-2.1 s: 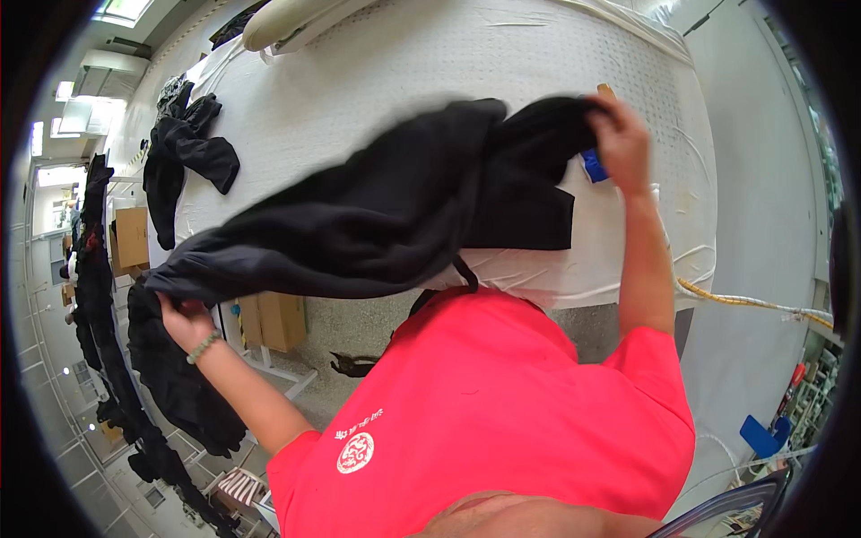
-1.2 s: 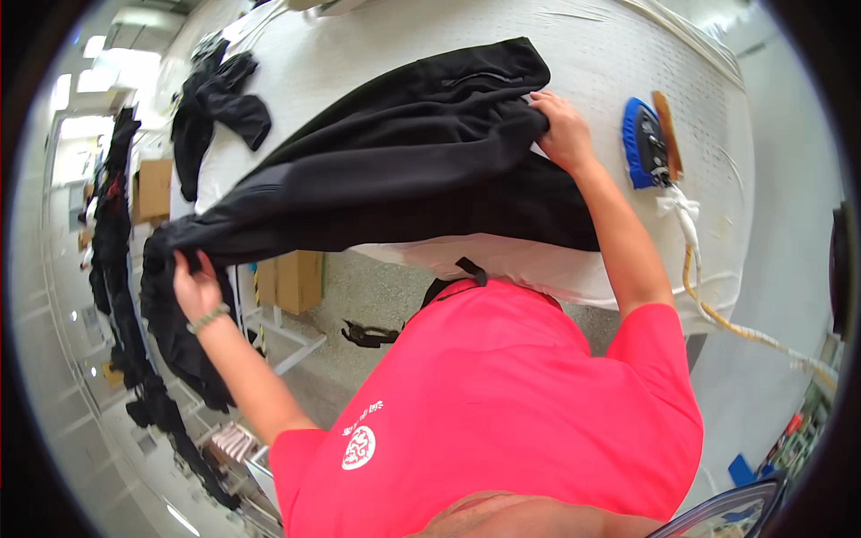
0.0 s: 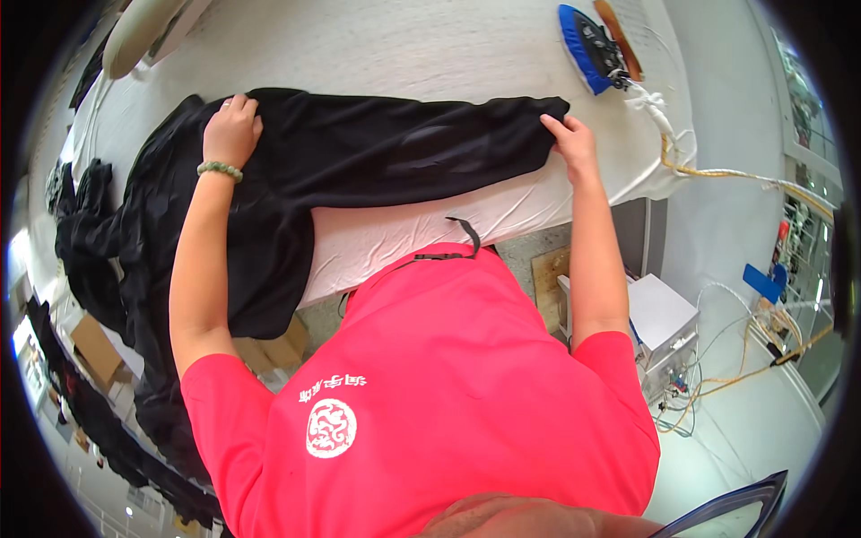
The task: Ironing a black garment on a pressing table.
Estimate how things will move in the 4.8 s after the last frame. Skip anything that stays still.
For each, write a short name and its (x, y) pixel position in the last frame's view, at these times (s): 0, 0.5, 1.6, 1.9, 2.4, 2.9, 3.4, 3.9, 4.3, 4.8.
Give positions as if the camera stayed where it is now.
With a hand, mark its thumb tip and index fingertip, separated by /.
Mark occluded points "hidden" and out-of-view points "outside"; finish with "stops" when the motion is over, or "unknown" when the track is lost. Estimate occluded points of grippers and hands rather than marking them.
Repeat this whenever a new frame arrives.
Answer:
black fleece jacket: (269, 202) (256, 198) (202, 276) (189, 289) (255, 196) (193, 213) (207, 244) (238, 209) stops
left hand: (257, 115)/(253, 102) (180, 134)/(177, 126) (91, 331)/(89, 333) (45, 333)/(41, 330) (244, 98)/(233, 99) (269, 108)/(259, 105) (293, 201)/(305, 208) (284, 197)/(289, 195) (283, 201)/(286, 201) (284, 201)/(286, 204)
right hand: (546, 117)/(550, 118) (533, 122)/(517, 107) (541, 117)/(537, 72) (547, 171)/(540, 132) (562, 152)/(563, 154) (572, 144)/(570, 132) (593, 107)/(585, 87) (569, 134)/(568, 117) (572, 141)/(570, 118) (568, 143)/(569, 117)

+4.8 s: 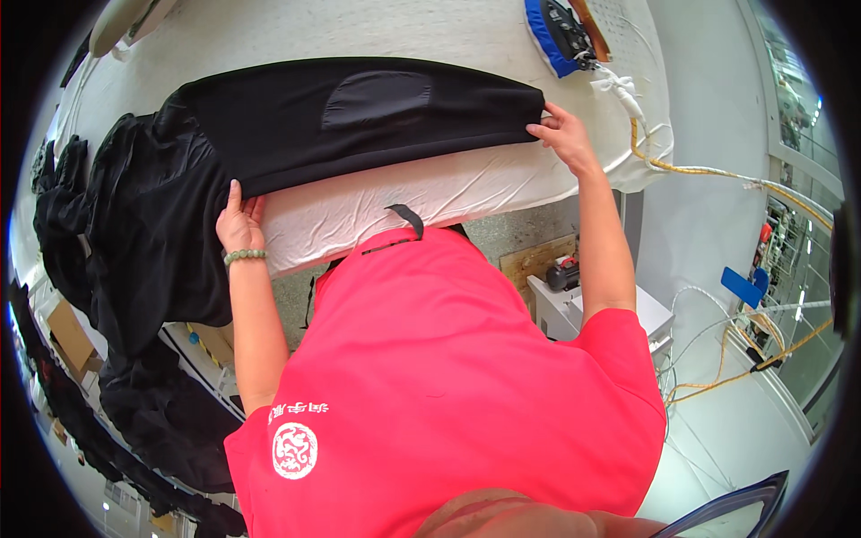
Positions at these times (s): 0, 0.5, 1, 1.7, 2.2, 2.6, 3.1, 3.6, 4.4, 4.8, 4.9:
black fleece jacket: (195, 182) (189, 188) (197, 188) (194, 189) (193, 193) (198, 182) (198, 182) (196, 189) (200, 198) (208, 211) (208, 215)
left hand: (236, 181)/(240, 184) (240, 184)/(243, 191) (336, 160)/(336, 154) (365, 184)/(366, 169) (298, 204)/(296, 186) (281, 187)/(262, 155) (359, 163)/(357, 121) (471, 132)/(471, 95) (435, 133)/(421, 98) (510, 150)/(508, 113) (514, 157)/(513, 123)
right hand: (528, 127)/(532, 101) (529, 131)/(535, 106) (456, 142)/(454, 134) (429, 178)/(426, 161) (400, 188)/(389, 167) (313, 204)/(287, 166) (544, 125)/(556, 106) (537, 115)/(535, 103) (521, 130)/(517, 107) (520, 136)/(526, 110) (522, 135)/(525, 112)

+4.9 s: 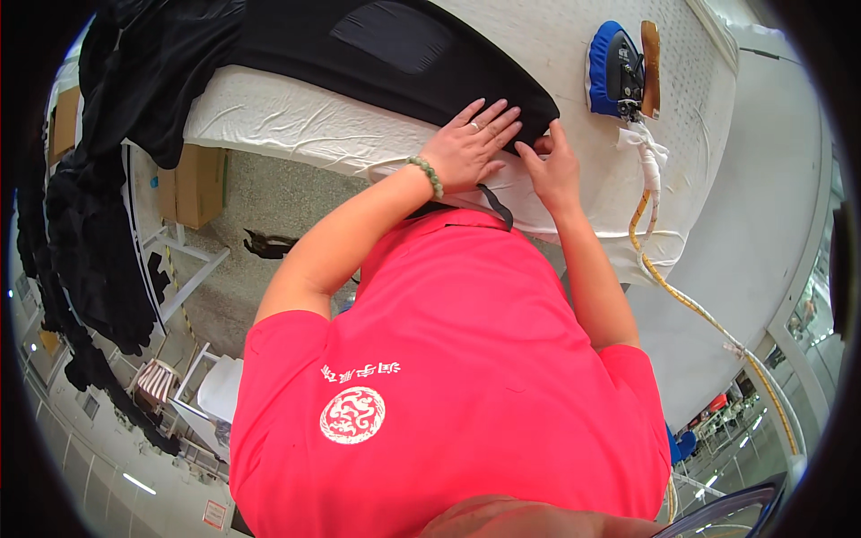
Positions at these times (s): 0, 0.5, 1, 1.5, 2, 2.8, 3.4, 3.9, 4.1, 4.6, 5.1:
black fleece jacket: (195, 51) (197, 40) (156, 58) (141, 73) (156, 80) stops
left hand: (498, 159)/(516, 124) (441, 119)/(444, 116) (472, 146)/(470, 138) (357, 96)/(349, 85) (360, 65)/(339, 36) (415, 116)/(398, 66) (358, 85)/(291, 58) (361, 92)/(297, 67) (355, 93)/(295, 65) (464, 130)/(455, 72) (545, 185)/(556, 131)
right hand: (520, 144)/(538, 126) (502, 131)/(507, 126) (506, 155)/(506, 148) (506, 154)/(500, 137) (536, 123)/(557, 102) (609, 76)/(645, 54) (335, 32)/outside (264, 54)/(253, 32) (297, 11)/outside (582, 87)/(596, 57) (634, 49)/(642, 67)

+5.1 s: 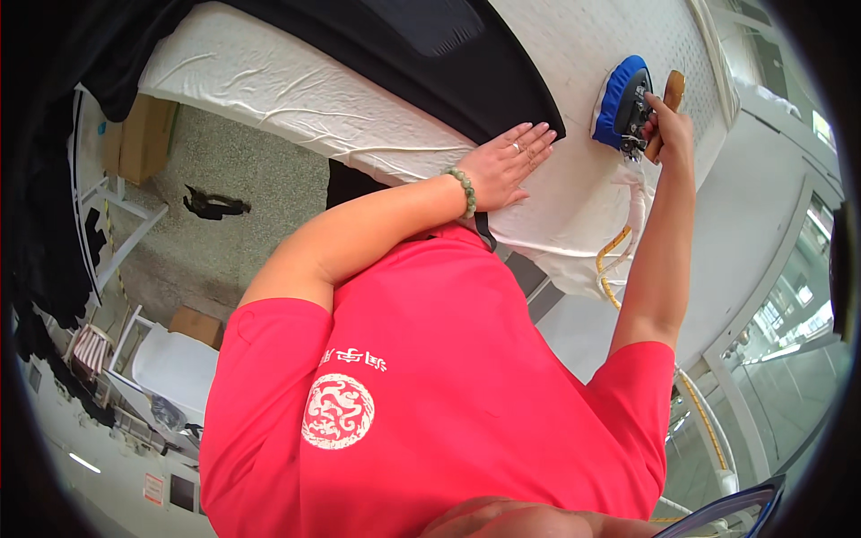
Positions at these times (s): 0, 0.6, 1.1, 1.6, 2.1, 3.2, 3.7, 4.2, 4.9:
black fleece jacket: (390, 47) (390, 47) (150, 53) hidden hidden hidden hidden hidden (157, 17)
steam iron with blue sole and wooden handle: (634, 108) (450, 78) outside (592, 52) (644, 127) stops
left hand: (526, 196)/(552, 148) (353, 90)/(347, 94) outside/(225, 8) unknown
right hand: (650, 89)/(651, 107) (463, 80)/(478, 60) outside (601, 49)/(614, 56) (606, 59)/(628, 54) (361, 18)/outside outside (334, 101)/(332, 59) (289, 120)/(302, 100)

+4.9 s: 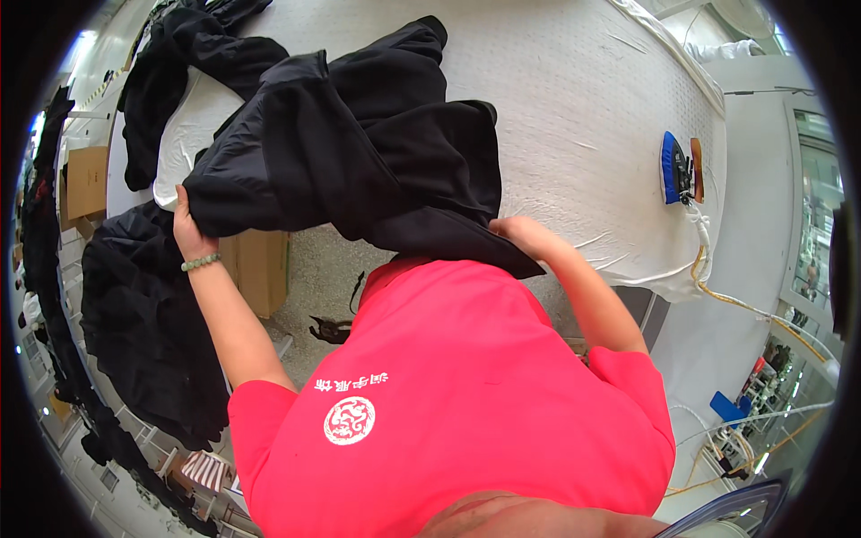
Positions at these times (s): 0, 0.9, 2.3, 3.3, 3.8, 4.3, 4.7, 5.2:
black fleece jacket: (363, 161) (361, 153) (342, 35) (526, 17) (598, 30) (549, 39) (520, 64) (508, 143)
left hand: (180, 184)/(203, 170) (223, 191)/(230, 181) (71, 115)/(97, 69) unknown
right hand: (493, 243)/(490, 228) (492, 197)/(500, 186) (753, 82)/(735, 65) unknown

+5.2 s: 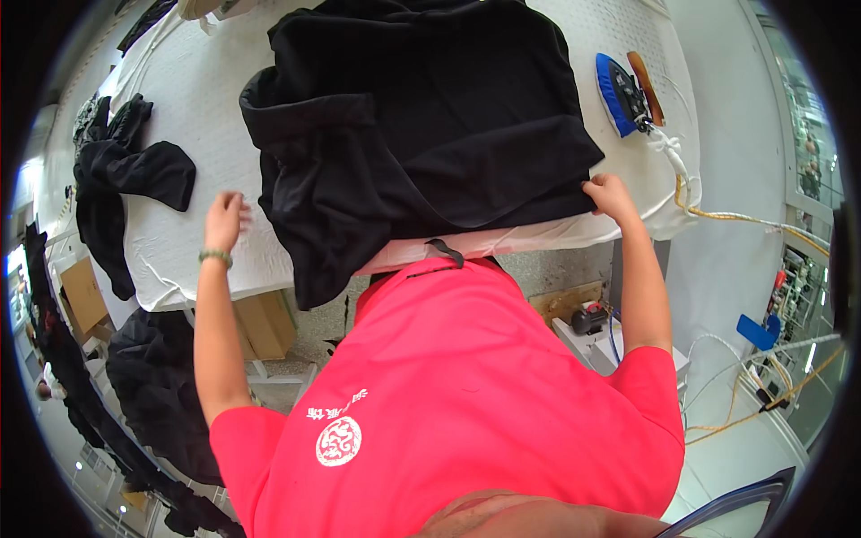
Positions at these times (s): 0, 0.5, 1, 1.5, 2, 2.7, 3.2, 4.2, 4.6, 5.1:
black fleece jacket: (417, 134) (411, 122) (414, 119) (413, 90) (404, 128) (409, 135) (409, 131) (408, 84) (420, 118) (412, 149)
left hand: (243, 194)/(243, 197) (218, 182)/(218, 184) (308, 97)/(299, 95) (231, 66)/(212, 72) (224, 76)/(203, 92) (281, 131)/(270, 122) (195, 78)/(183, 89) (291, 161)/(283, 159) (292, 232)/(278, 221) (364, 219)/(360, 215)
right hand: (588, 179)/(589, 190) (540, 10)/(544, 5) (429, 1)/outside outside (562, 10)/(576, 14) (545, 134)/(539, 118) (562, 38)/(569, 33) (589, 123)/(585, 132) (615, 168)/(606, 171) (565, 191)/(565, 194)

